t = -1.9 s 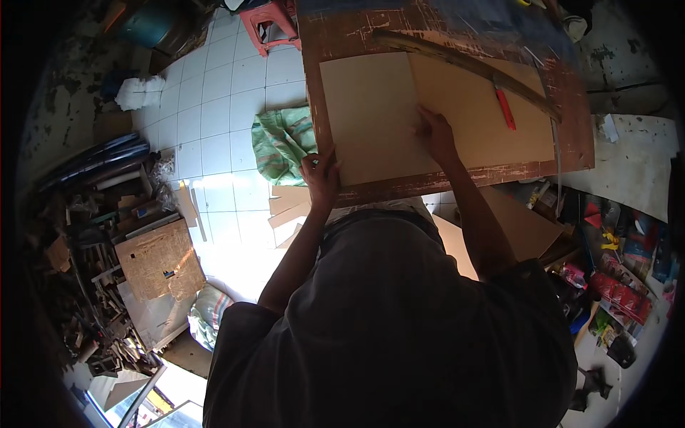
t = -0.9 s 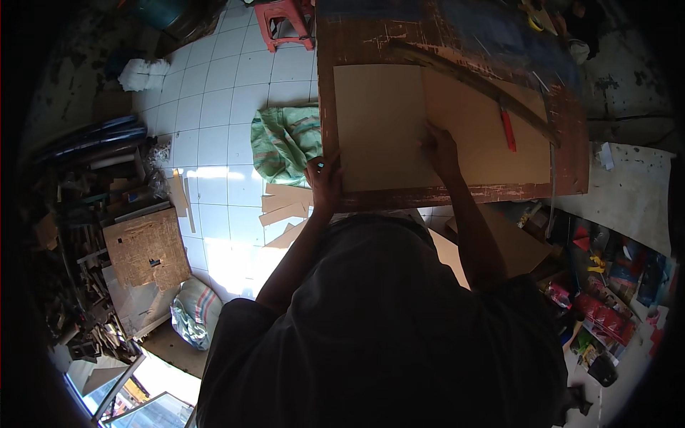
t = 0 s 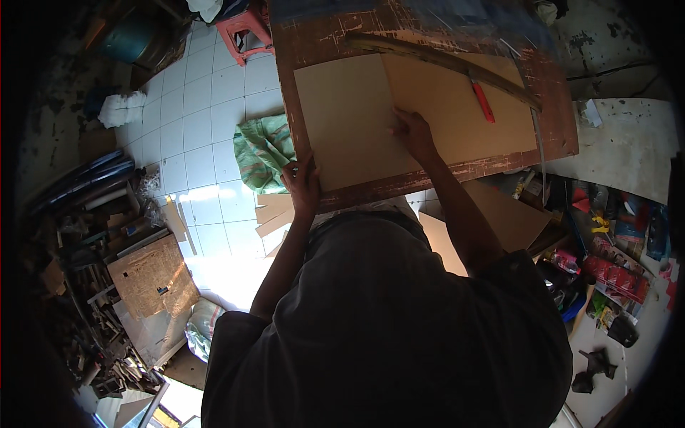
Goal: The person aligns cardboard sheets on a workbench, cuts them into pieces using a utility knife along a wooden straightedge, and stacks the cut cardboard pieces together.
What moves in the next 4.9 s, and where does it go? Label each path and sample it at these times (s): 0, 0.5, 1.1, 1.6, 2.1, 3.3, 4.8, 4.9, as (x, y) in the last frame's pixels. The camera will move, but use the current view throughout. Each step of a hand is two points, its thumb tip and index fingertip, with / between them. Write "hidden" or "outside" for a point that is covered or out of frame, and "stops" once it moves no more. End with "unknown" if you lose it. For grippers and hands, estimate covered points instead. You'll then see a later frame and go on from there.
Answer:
left hand: (318, 170)/(309, 154) (320, 171)/(310, 152) (324, 158)/(307, 138) (328, 155)/(311, 136) (327, 156)/(311, 135) (325, 158)/(309, 137) (376, 106)/(375, 89) (376, 106)/(373, 90)

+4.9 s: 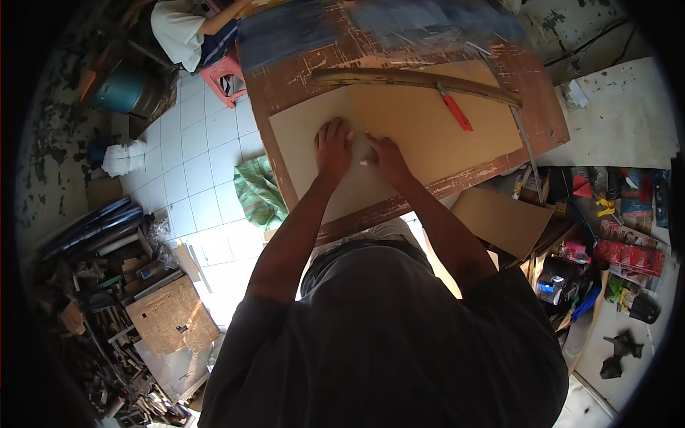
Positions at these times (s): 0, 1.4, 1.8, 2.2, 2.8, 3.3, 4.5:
long wooden straightedge: (423, 79) (417, 87) (418, 85) (417, 87) (426, 92) (416, 129) (370, 166)
red utility knife: (456, 110) (470, 70) (481, 76) stops
left hand: (352, 137)/(348, 122) (346, 145)/(340, 127) (348, 143)/(342, 125) (347, 144)/(340, 125) (345, 147)/(355, 125) (347, 146)/(353, 125) (372, 165)/(380, 153)
right hand: (364, 164)/(368, 133) (473, 86)/(478, 73) (467, 97)/(468, 80) (464, 100)/(463, 81) (470, 102)/(474, 99) (454, 154)/(461, 153) (371, 210)/(396, 195)

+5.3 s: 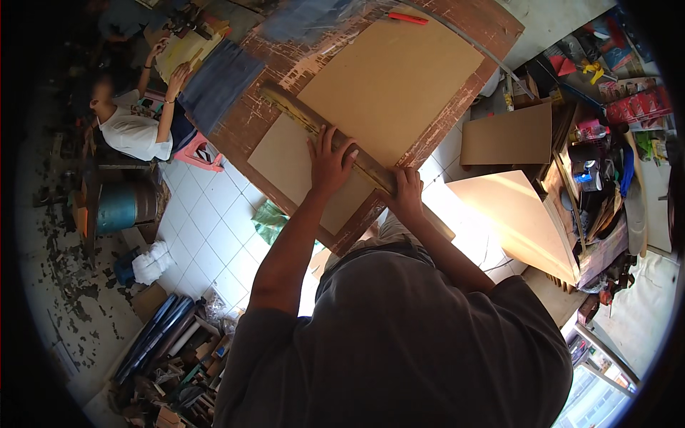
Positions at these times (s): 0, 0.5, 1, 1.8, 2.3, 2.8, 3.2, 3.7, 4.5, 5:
left hand: (355, 153)/(354, 141) (356, 153)/(354, 141) (342, 145)/(342, 135) (308, 121)/(304, 108) (308, 121)/(303, 107) (309, 121)/(303, 108) (310, 119)/(304, 108) (312, 121)/(306, 106) (356, 163)/(310, 131) unknown
right hand: (381, 193)/(392, 169) (381, 191)/(393, 167) (379, 191)/(393, 169) (380, 193)/(392, 171) (379, 192)/(393, 172) (381, 191)/(392, 172) (387, 180)/(392, 171) (388, 178)/(393, 173) (393, 117)/(395, 115) (414, 27)/(413, 20)

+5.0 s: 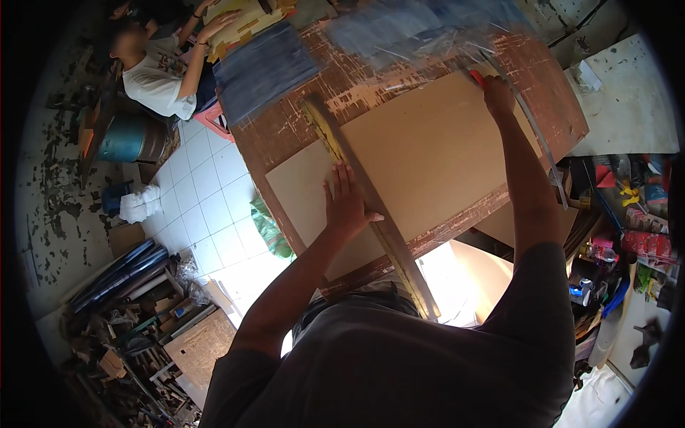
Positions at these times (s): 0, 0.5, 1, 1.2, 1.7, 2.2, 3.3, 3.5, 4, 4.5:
red utility knife: (478, 79) (431, 110) (351, 133) (353, 135) (353, 140) (379, 186) (416, 222) (382, 150) (347, 137) (381, 187)
right hand: (485, 89)/(486, 81) (430, 110)/(426, 116) (350, 135)/(364, 140) (347, 135)/(362, 140) (346, 143)/(358, 145) (377, 189)/(389, 191) (417, 229)/(423, 231) (379, 156)/(392, 162) (344, 135)/(356, 144) (378, 190)/(389, 191)

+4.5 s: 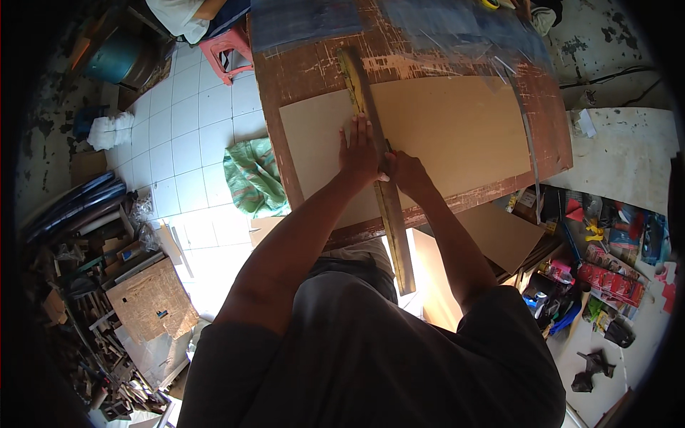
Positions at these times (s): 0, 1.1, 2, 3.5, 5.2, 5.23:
long wooden straightedge: hidden hidden (383, 165) hidden (413, 148) (413, 150)
red utility knife: (392, 153) (377, 92) (406, 206) (403, 195) (463, 206) (464, 207)
right hand: (388, 155)/(394, 160) (372, 91)/(380, 103) (403, 210)/(409, 214) (401, 199)/(408, 204) (459, 205)/(463, 206) (460, 205)/(463, 205)

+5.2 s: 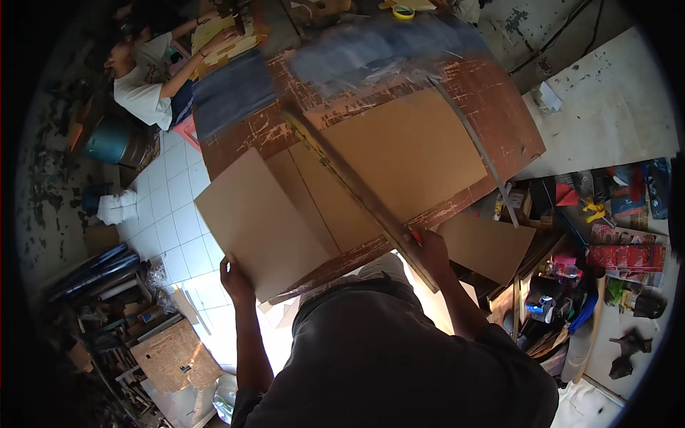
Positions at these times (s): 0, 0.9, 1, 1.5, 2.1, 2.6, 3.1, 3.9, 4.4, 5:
grey-brown cardboard panel: (263, 223) (488, 129) (484, 123) (477, 82) stops
long wooden straightedge: (359, 192) (356, 195) (356, 195) (359, 195) (360, 195) (360, 195) (354, 177) (364, 165) stops
red utility knife: (415, 235) (529, 137) (522, 131) (403, 219) (471, 151) (456, 200) (429, 238) (436, 218) (497, 165) (505, 154)
large brown cardboard sheet: (393, 167) (393, 167) (393, 167) (393, 167) (393, 167) (383, 168) (382, 166) (321, 201) (319, 205) (312, 204)
small brown cardboard panel: (294, 193) (294, 193) (289, 212) (271, 216) (417, 151) (478, 130) (478, 130) (478, 130) (478, 128) (468, 126)
left hand: (232, 256)/(236, 253) (265, 235)/(249, 237) (260, 247)/(240, 252) (238, 255)/(242, 256) (369, 206)/(372, 201) (324, 218)/(315, 217) (314, 214)/(313, 217) (251, 256)/(251, 258) (244, 259)/(245, 260) (242, 261)/(243, 263)
right hand: (409, 235)/(416, 233) (519, 138)/(520, 143) (518, 132)/(523, 135) (390, 223)/(389, 220) (460, 154)/(460, 158) (448, 201)/(446, 211) (421, 240)/(423, 244) (427, 215)/(431, 215) (487, 162)/(494, 165) (487, 159)/(504, 146)

